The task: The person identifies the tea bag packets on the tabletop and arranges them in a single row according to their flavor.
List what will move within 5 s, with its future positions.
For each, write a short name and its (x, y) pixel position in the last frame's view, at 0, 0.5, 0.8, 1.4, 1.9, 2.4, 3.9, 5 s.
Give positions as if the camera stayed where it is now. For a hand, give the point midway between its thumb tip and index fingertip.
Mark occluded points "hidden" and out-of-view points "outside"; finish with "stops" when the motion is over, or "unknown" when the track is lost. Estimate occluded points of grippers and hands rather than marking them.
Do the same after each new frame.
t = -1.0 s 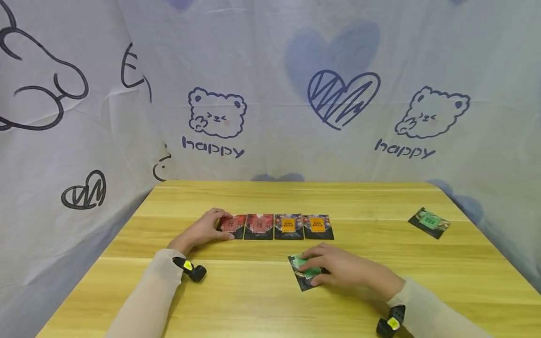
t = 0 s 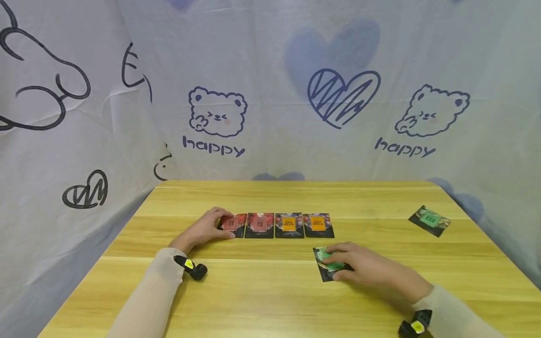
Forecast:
green tea bag packet: (331, 263) (342, 262) (346, 260) (354, 254) (358, 246) (356, 238) (347, 226) (347, 226)
right hand: (323, 263) (334, 262) (337, 260) (343, 253) (347, 245) (343, 237) (335, 225) (342, 221)

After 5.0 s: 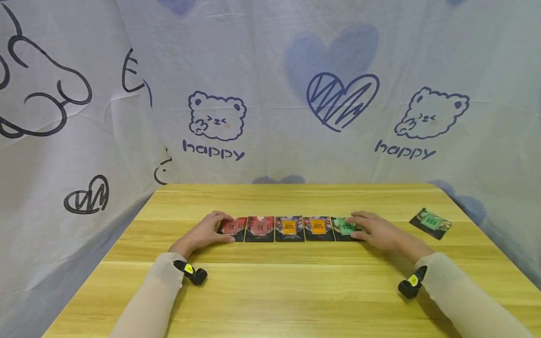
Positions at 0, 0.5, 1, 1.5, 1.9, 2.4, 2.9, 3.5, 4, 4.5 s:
green tea bag packet: (431, 223) (431, 223) (431, 223) (431, 223) (430, 223) (429, 223) (426, 222) (421, 224) (413, 224) (405, 226)
right hand: (343, 224) (363, 218) (382, 214) (398, 212) (408, 212) (410, 214) (404, 215) (397, 218) (389, 221) (382, 224)

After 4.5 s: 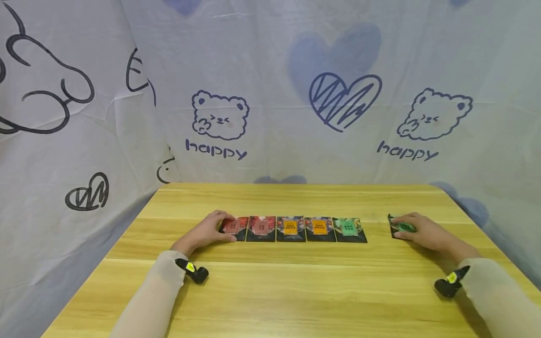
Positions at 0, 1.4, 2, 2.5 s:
green tea bag packet: (406, 226) (385, 230) (381, 230) (379, 230)
right hand: (384, 225) (366, 228) (362, 228) (361, 227)

